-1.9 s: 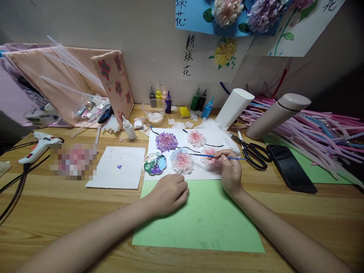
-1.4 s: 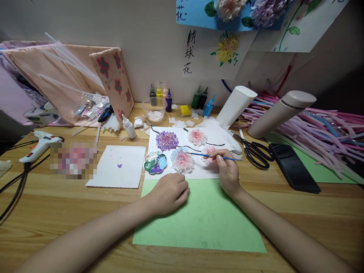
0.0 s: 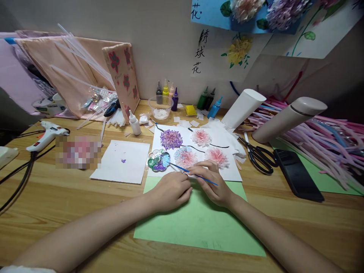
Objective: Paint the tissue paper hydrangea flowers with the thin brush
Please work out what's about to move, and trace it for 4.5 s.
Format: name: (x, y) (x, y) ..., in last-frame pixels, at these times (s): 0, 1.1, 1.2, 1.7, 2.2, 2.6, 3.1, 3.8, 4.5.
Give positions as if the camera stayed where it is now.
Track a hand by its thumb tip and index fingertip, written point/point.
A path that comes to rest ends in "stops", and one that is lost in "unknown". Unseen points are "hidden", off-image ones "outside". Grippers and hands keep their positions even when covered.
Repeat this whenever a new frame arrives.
thin blue paintbrush: (192, 174) (224, 159) (226, 159) (225, 160) (222, 159) (196, 171) (207, 169) (222, 160) (226, 158)
right hand: (199, 178)/(189, 174) (230, 158)/(224, 161) (231, 158)/(225, 161) (230, 158)/(223, 162) (228, 157)/(221, 160) (203, 175)/(191, 171) (211, 170)/(200, 167) (225, 158)/(218, 161) (229, 157)/(222, 159)

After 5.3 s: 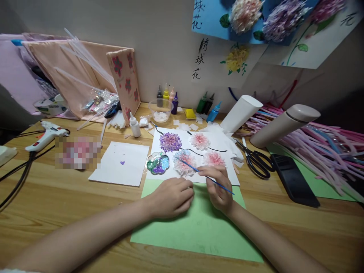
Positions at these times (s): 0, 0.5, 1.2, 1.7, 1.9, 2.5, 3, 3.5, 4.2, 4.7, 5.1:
thin blue paintbrush: (206, 176) (221, 169) (217, 166) (214, 166) (218, 166) (216, 168) (221, 170) (183, 176) (225, 165) (217, 165) (218, 165)
left hand: (192, 198)/(193, 198) (193, 203)/(200, 189) (187, 198)/(202, 189) (187, 198)/(201, 189) (187, 198)/(202, 189) (186, 197)/(202, 188) (187, 197)/(202, 189) (186, 200)/(188, 198) (188, 198)/(203, 188) stops
right hand: (205, 178)/(197, 174) (219, 170)/(215, 167) (216, 168)/(212, 166) (215, 167)/(210, 166) (216, 167)/(212, 166) (215, 168)/(210, 167) (216, 169)/(210, 167) (184, 178)/(174, 173) (220, 162)/(214, 164) (214, 163)/(209, 165) (215, 164)/(209, 165)

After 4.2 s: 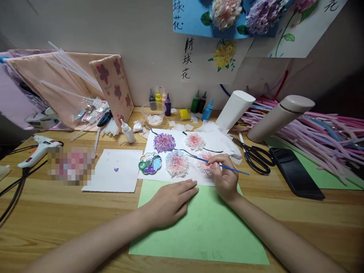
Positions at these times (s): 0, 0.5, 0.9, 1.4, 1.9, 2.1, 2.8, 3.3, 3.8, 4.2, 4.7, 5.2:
thin blue paintbrush: (220, 165) (212, 166) (213, 166) (213, 169) (217, 170) (216, 170) (210, 171) (202, 180) (178, 181) (212, 171) (210, 172) (208, 171)
left hand: (186, 203)/(200, 191) (185, 202)/(201, 190) (185, 202)/(200, 191) (185, 203)/(200, 191) (186, 203)/(201, 191) (186, 203)/(201, 191) (186, 203)/(201, 191) (190, 203)/(198, 195) (189, 207)/(191, 202) (190, 204)/(200, 190) stops
right hand: (215, 162)/(209, 165) (209, 164)/(204, 166) (210, 165)/(205, 166) (211, 166)/(204, 170) (214, 167)/(204, 170) (212, 168)/(203, 171) (210, 169)/(200, 171) (198, 179)/(189, 176) (179, 182)/(170, 179) (205, 171)/(200, 170) (204, 171)/(199, 172) (202, 169)/(196, 171)

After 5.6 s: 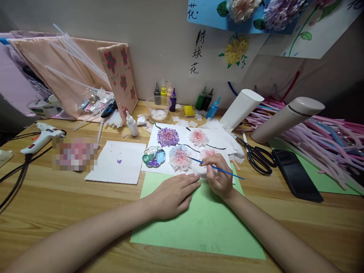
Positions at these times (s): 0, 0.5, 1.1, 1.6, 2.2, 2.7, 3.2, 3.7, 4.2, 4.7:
thin blue paintbrush: (214, 168) (218, 170) (218, 170) (189, 172) (183, 176) (184, 171) (183, 171) (225, 167) (219, 170) (219, 171)
right hand: (208, 166)/(203, 167) (211, 168)/(206, 169) (211, 168)/(206, 169) (190, 175)/(180, 171) (183, 179)/(174, 174) (185, 173)/(175, 169) (185, 172)/(176, 168) (219, 162)/(213, 165) (212, 165)/(206, 170) (212, 166)/(206, 170)

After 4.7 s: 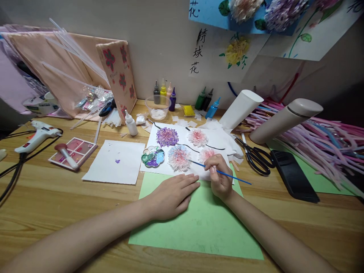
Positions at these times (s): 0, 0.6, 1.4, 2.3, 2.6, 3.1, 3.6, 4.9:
thin blue paintbrush: (219, 172) (219, 172) (186, 173) (203, 175) (221, 170) (219, 167) (213, 168) (184, 172)
left hand: (191, 198)/(202, 185) (191, 198)/(203, 186) (190, 200)/(192, 197) (191, 199)/(197, 192) (191, 198)/(203, 184) (191, 198)/(203, 184) (191, 198)/(203, 185) (189, 199)/(191, 197)
right hand: (212, 167)/(206, 171) (212, 167)/(206, 170) (181, 171)/(175, 172) (197, 170)/(188, 171) (217, 162)/(207, 170) (216, 161)/(206, 168) (207, 163)/(199, 169) (180, 172)/(172, 170)

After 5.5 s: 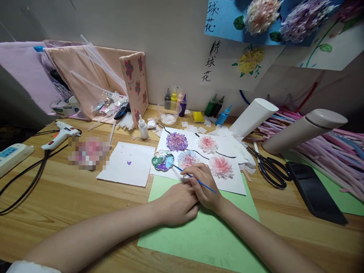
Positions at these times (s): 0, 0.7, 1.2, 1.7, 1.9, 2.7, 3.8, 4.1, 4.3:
thin blue paintbrush: (193, 177) (228, 176) (228, 177) (221, 189) (213, 190) (211, 195) (185, 180) stops
left hand: (198, 206)/(200, 204) (201, 205)/(213, 192) (201, 205)/(214, 192) (202, 205)/(210, 199) (201, 205)/(205, 203) (199, 205)/(200, 205) (194, 201)/(197, 206) (192, 202)/(197, 206) (193, 205)/(198, 207)
right hand: (192, 178)/(183, 175) (219, 168)/(213, 178) (219, 168)/(214, 177) (209, 177)/(206, 184) (203, 177)/(200, 183) (198, 183)/(194, 183) (182, 182)/(178, 175) (184, 182)/(179, 176) (186, 184)/(180, 178)

